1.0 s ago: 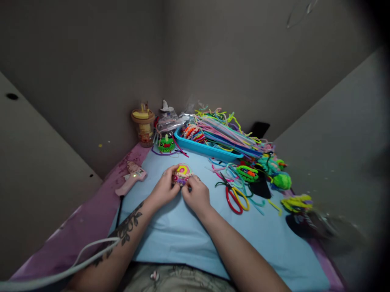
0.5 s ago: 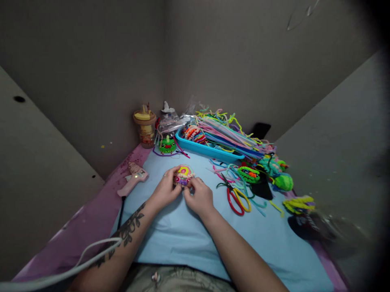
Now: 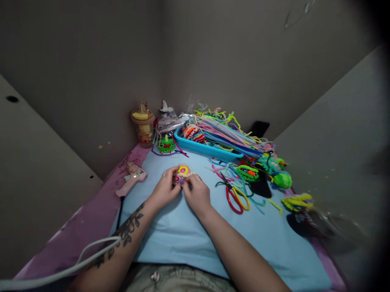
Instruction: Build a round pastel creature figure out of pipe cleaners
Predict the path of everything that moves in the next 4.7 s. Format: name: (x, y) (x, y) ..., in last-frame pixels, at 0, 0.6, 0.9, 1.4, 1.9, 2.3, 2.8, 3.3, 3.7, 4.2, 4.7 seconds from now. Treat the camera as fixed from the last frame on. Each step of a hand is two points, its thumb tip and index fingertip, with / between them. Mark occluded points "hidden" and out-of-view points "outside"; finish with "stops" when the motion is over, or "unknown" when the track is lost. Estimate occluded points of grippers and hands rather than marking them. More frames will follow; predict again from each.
pink hot glue gun: (131, 181) (131, 181) (131, 181) (131, 181) (131, 181) (131, 181) (131, 181) (131, 181) (134, 177) (132, 174) (171, 197)
small purple pipe cleaner piece: (182, 182) (184, 180) (185, 180) (186, 179) (187, 182) (186, 180) (186, 179) (185, 179) (184, 179) (190, 179) (197, 178)
left hand: (179, 183)/(180, 168) (181, 183)/(181, 168) (182, 182)/(181, 169) (184, 180)/(184, 171) (179, 179)/(179, 174) (184, 182)/(184, 180) (182, 179)/(184, 171) (165, 177)/(164, 169) (134, 186)/(125, 176) (130, 180)/(125, 174) (169, 210)/(167, 192)
right hand: (187, 182)/(185, 184) (196, 181)/(195, 175) (189, 182)/(189, 176) (192, 181)/(191, 175) (197, 181)/(195, 176) (194, 182)/(192, 175) (192, 182)/(190, 174) (196, 182)/(194, 171) (186, 181)/(183, 181) (185, 180)/(182, 181) (200, 176)/(199, 180)

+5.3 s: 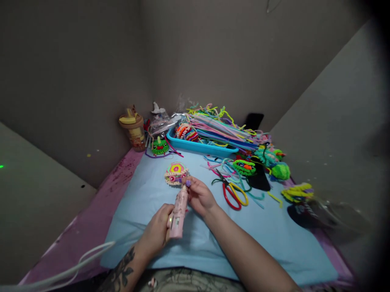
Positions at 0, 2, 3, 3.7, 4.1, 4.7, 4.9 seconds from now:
pink hot glue gun: (179, 213) (127, 180) (121, 184) stops
small purple pipe cleaner piece: (188, 183) hidden (178, 178) stops
left hand: (177, 227)/(178, 212) (127, 185)/(123, 180) (176, 181)/(170, 161) (176, 178)/(172, 163) stops
right hand: (187, 183)/(187, 184) (180, 183)/(176, 184) (184, 178)/(186, 167) (183, 176)/(184, 167) (181, 179)/(184, 166) stops

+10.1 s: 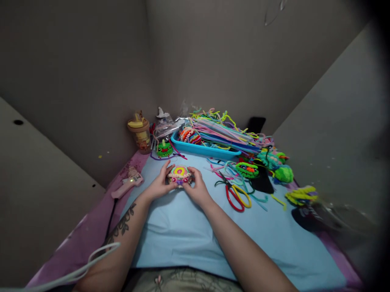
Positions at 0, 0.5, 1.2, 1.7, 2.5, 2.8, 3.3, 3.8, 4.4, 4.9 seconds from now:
round pastel pipe cleaner creature: (179, 176) (180, 176) (186, 166) (206, 153) (207, 157) (205, 158) stops
small purple pipe cleaner piece: (179, 182) (181, 183) (187, 164) (208, 154) (214, 162) (212, 162) (205, 158) stops
left hand: (179, 183)/(171, 160) (176, 180)/(168, 158) (180, 170)/(175, 156) (201, 155)/(197, 148) (208, 163)/(203, 152) (205, 163)/(200, 151) (199, 156)/(197, 150) (201, 159)/(196, 149) (205, 163)/(195, 151) (205, 163)/(195, 153)
right hand: (185, 184)/(188, 168) (187, 180)/(192, 167) (194, 172)/(195, 163) (212, 161)/(216, 155) (209, 165)/(215, 153) (206, 165)/(213, 153) (207, 164)/(212, 154) (206, 166)/(211, 155) (206, 166)/(209, 156) (206, 166)/(208, 158)

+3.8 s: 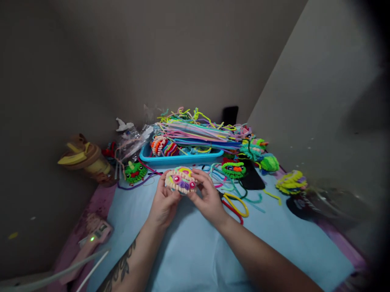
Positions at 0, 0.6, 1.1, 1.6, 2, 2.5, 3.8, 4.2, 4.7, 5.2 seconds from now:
round pastel pipe cleaner creature: (181, 181) (181, 183) (181, 183) (181, 181) (183, 184) (186, 184) (189, 179) (182, 201) (182, 205) (181, 201)
small purple pipe cleaner piece: (184, 184) (185, 187) (185, 188) (178, 185) (185, 189) (190, 188) (192, 179) (187, 209) (178, 211) (184, 205)
left hand: (180, 191)/(171, 172) (186, 194)/(171, 177) (186, 193)/(171, 178) (182, 194)/(171, 175) (186, 198)/(171, 177) (182, 194)/(174, 176) (175, 186)/(174, 175) (172, 179)/(188, 185) (171, 181)/(184, 188) (169, 178)/(181, 183)
right hand: (189, 192)/(191, 177) (188, 194)/(189, 180) (188, 194)/(188, 183) (188, 195)/(194, 171) (187, 197)/(194, 171) (191, 195)/(196, 171) (197, 184)/(196, 178) (191, 196)/(194, 199) (191, 201)/(185, 203) (192, 198)/(191, 201)

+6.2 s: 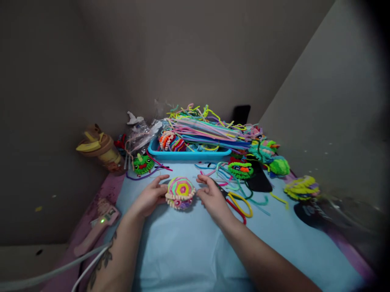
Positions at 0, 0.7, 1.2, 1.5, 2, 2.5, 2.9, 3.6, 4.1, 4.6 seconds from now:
long purple pipe cleaner: (142, 178) (149, 176) (187, 190) (185, 191) (180, 172) (176, 165) (182, 174) hidden hidden hidden
left hand: (171, 188)/(170, 177) (141, 178)/(140, 179) (172, 188)/(175, 189) (158, 181)/(162, 182) (155, 177)/(156, 177) (158, 177)/(159, 176) (163, 183)/(166, 182) (156, 179)/(155, 174) (154, 180)/(146, 193) (158, 181)/(149, 193)
right hand: (197, 192)/(198, 177) (193, 195)/(188, 191) (196, 191)/(189, 192) (193, 200)/(186, 197) (214, 173)/(208, 172) (212, 172)/(209, 173) (188, 182)/(189, 172) (202, 143)/(202, 147) (194, 131)/(194, 132) (198, 122)/(196, 123)

